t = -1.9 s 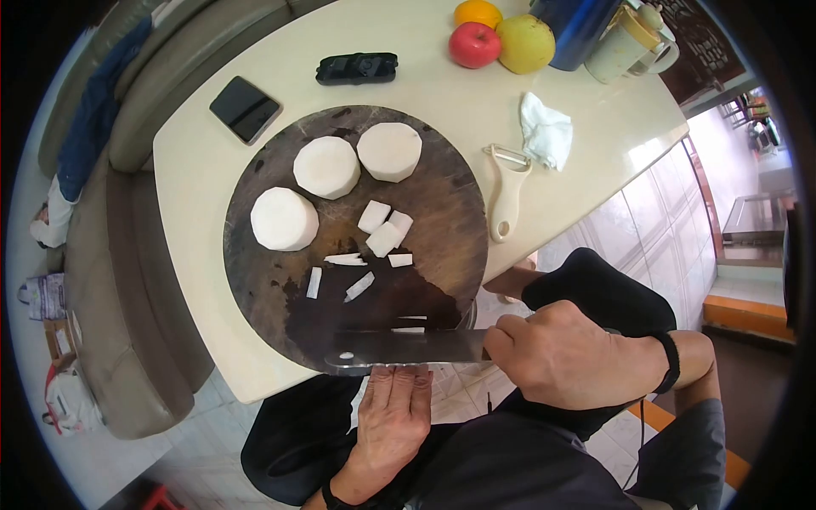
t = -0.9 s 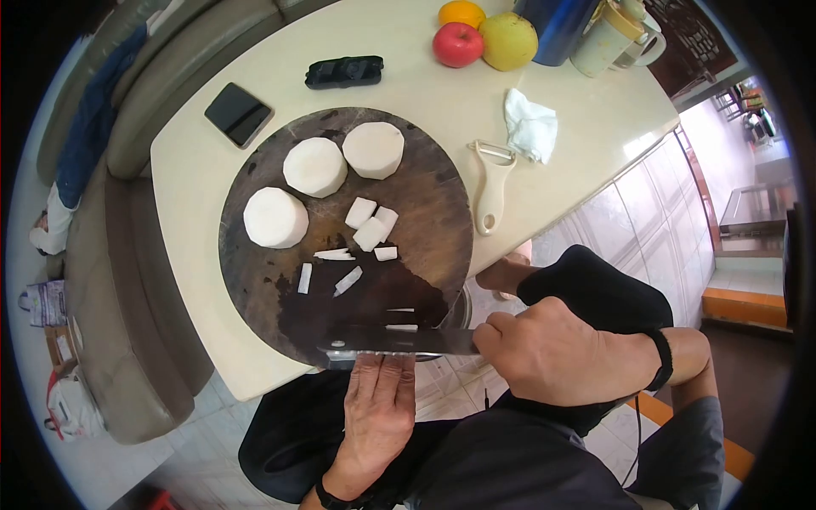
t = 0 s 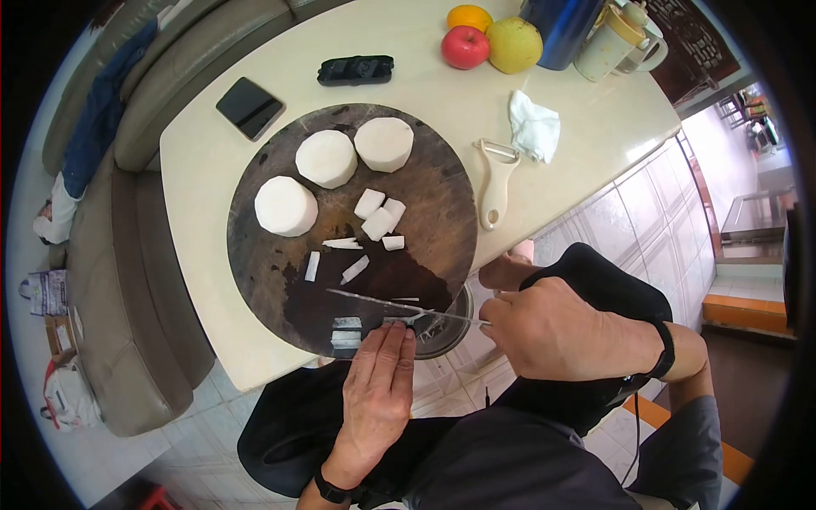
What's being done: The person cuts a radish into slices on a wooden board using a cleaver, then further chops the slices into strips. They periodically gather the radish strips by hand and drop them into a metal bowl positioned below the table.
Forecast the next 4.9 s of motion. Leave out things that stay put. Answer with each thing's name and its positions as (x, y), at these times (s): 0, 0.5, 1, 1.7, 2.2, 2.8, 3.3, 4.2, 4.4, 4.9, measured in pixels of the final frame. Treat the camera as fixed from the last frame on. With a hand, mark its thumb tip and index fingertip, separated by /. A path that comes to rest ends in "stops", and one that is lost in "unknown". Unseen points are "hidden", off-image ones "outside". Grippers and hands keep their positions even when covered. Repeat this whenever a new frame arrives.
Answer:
steel cleaver: (414, 309) (426, 341) (450, 345) (447, 348) (448, 328) (440, 339) (453, 343) (435, 352) (444, 345) (440, 357)
bunch of thin radish strips: (400, 320) (399, 321) (404, 319) (407, 322) (416, 309) (407, 320) stops
left hand: (402, 371)/(406, 336) (399, 364)/(403, 346) (402, 371)/(403, 359) (402, 370)/(402, 357) (400, 364)/(404, 346) (399, 363)/(401, 346) (394, 368)/(394, 345) (395, 370)/(396, 360) stops
right hand: (509, 342)/(507, 327) (533, 367)/(526, 351) (543, 368)/(545, 350) (542, 371)/(545, 350) (545, 361)/(543, 342) (542, 362)/(536, 346) (549, 365)/(544, 351) (531, 377)/(529, 361) (542, 376)/(538, 356) (530, 378)/(534, 365)

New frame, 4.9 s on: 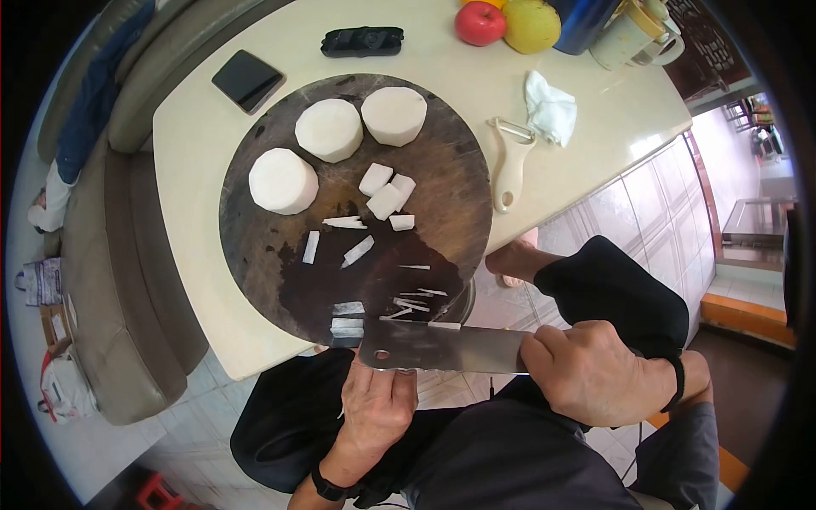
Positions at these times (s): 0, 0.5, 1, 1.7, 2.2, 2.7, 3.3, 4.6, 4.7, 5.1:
steel cleaver: (450, 348) (440, 350) (450, 352) (457, 349) (456, 344) (437, 352) (476, 362) (467, 311) (460, 333) (478, 382)
bunch of thin radish strips: (408, 306) (412, 304) (409, 306) (410, 307) (407, 312) (407, 311) hidden (407, 288) (400, 297) (399, 310)
left hand: (403, 363)/(401, 352) (400, 365)/(402, 357) (401, 366)/(402, 355) (395, 365)/(401, 358) (398, 363)/(401, 354) (400, 367)/(402, 361) (371, 373)/(405, 338) (383, 345)/(389, 320) (378, 343)/(389, 319) (379, 347)/(388, 335)
right hand: (544, 372)/(551, 358) (544, 375)/(550, 362) (547, 381)/(551, 364) (555, 382)/(550, 365) (554, 376)/(550, 358) (536, 384)/(535, 367) (523, 420)/(539, 430) (547, 349)/(556, 344) (539, 363)/(544, 357) (534, 409)/(544, 402)

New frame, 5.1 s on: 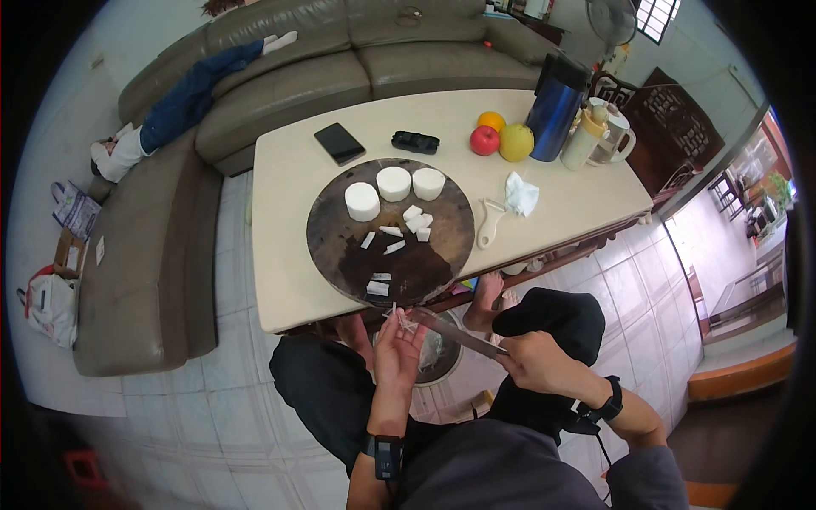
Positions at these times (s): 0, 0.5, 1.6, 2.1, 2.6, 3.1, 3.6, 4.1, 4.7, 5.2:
steel cleaver: (459, 335) (496, 328) (494, 314) (409, 270) (396, 265) (393, 283) (392, 285) (385, 279) (384, 275) (377, 273)
bunch of thin radish strips: (405, 323) (407, 340) hidden hidden hidden hidden hidden hidden hidden hidden
left hand: (392, 318)/(400, 312) (415, 342)/(411, 326) (389, 296)/(380, 280) (382, 297)/(380, 286) (376, 302)/(381, 287) (387, 323)/(383, 304) (386, 318)/(383, 297) (389, 321)/(385, 296) stops
right hand: (501, 361)/(509, 359) (524, 363)/(532, 366) (526, 351)/(532, 356) (468, 301)/(468, 291) (463, 291)/(460, 273) (460, 296)/(459, 277) (459, 295)/(460, 279) (453, 291)/(453, 277) (450, 290)/(451, 275) (442, 292)/(442, 280)

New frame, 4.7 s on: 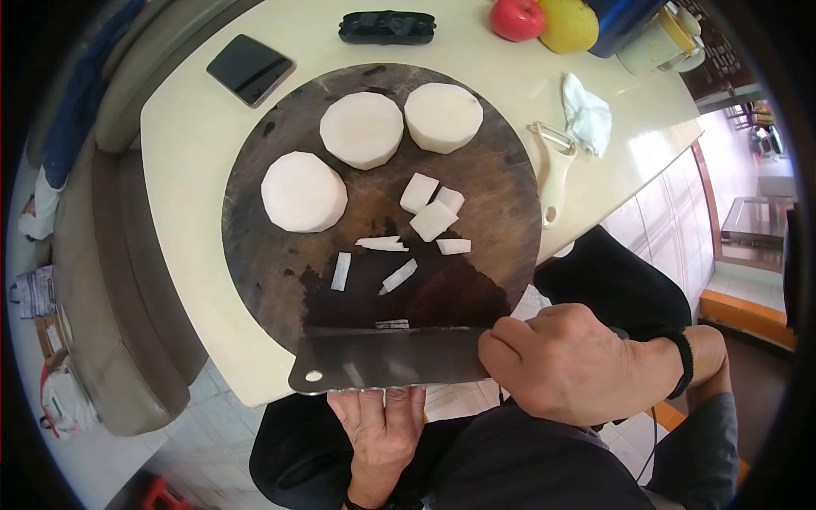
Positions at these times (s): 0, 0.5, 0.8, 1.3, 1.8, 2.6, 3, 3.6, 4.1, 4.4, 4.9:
steel cleaver: (393, 360) (379, 358) (404, 380) (391, 382) (402, 381) (393, 386) (395, 383) (390, 371) (406, 385) (386, 387) (407, 389)
left hand: (410, 385)/(397, 362) (418, 384)/(397, 364) (415, 393)/(399, 371) stops
right hand: (518, 379)/(520, 355) (503, 381)/(505, 364) (520, 394)/(523, 373) (503, 396)/(508, 380) (513, 398)/(521, 380) (504, 402)/(511, 389) (511, 402)/(514, 381) (513, 389)/(512, 368) (520, 400)/(521, 383) (503, 405)/(504, 388) (516, 404)/(521, 388)

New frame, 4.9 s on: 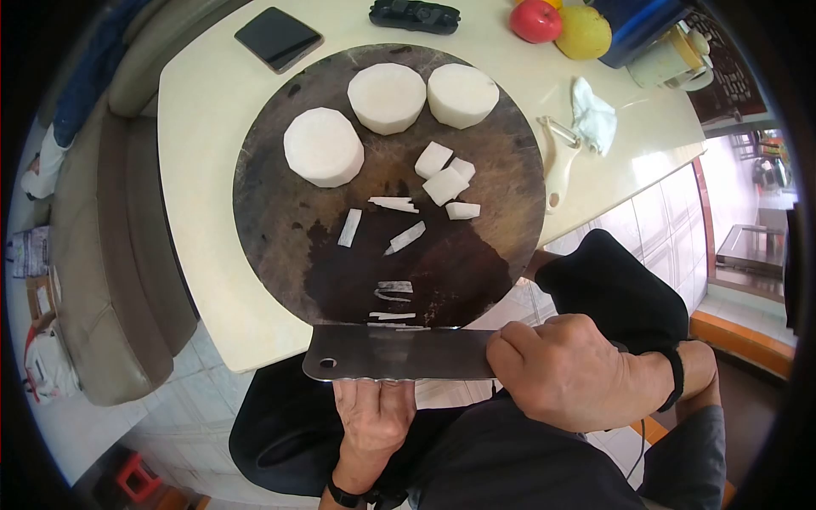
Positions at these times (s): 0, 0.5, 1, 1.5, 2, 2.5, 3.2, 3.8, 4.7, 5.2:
steel cleaver: (405, 353) (404, 356) (403, 343) (385, 354) (416, 348) (493, 289) (462, 387) (565, 313) (598, 308) (604, 304)
row of radish slices and strips: (393, 310) (394, 308) (394, 305) (391, 306) (391, 306) (391, 306) (386, 350) (407, 369) hidden hidden
left hand: (399, 368)/(395, 344) (395, 366)/(398, 346) (394, 369)/(395, 351) (393, 368)/(398, 347) (335, 365)/(364, 325) (356, 363)/(367, 336) (349, 343)/(365, 332) (386, 348)/(388, 342) (436, 329)/(433, 320) (427, 302)/(427, 288)
right hand: (515, 376)/(522, 358) (515, 386)/(518, 365) (513, 375)/(515, 360) (498, 384)/(497, 365) (495, 399)/(522, 402) (554, 341)/(563, 331) (538, 410)/(545, 405) (595, 368)/(602, 375) (619, 357)/(618, 366) (624, 350)/(615, 348)

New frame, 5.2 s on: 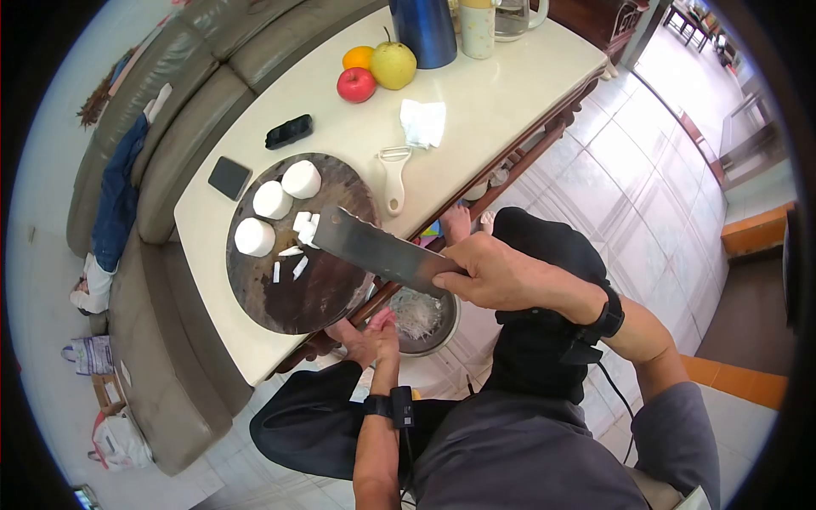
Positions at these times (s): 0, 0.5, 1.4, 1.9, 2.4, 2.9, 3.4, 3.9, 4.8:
tapered radish slice: (300, 266) (300, 266) (306, 269) (332, 289) (324, 290) (324, 290) (327, 290) (330, 300) (328, 304)
thin radish slice: hidden hidden hidden hidden (310, 282) (326, 307) stops
left hand: (388, 318)/(388, 308) (390, 320)/(387, 307) (301, 273)/(297, 265) (325, 291)/(324, 287) (305, 287)/(304, 280) (326, 331)/(327, 313) (319, 301)/(320, 285) (325, 307)/(322, 297) (275, 276)/(271, 269)

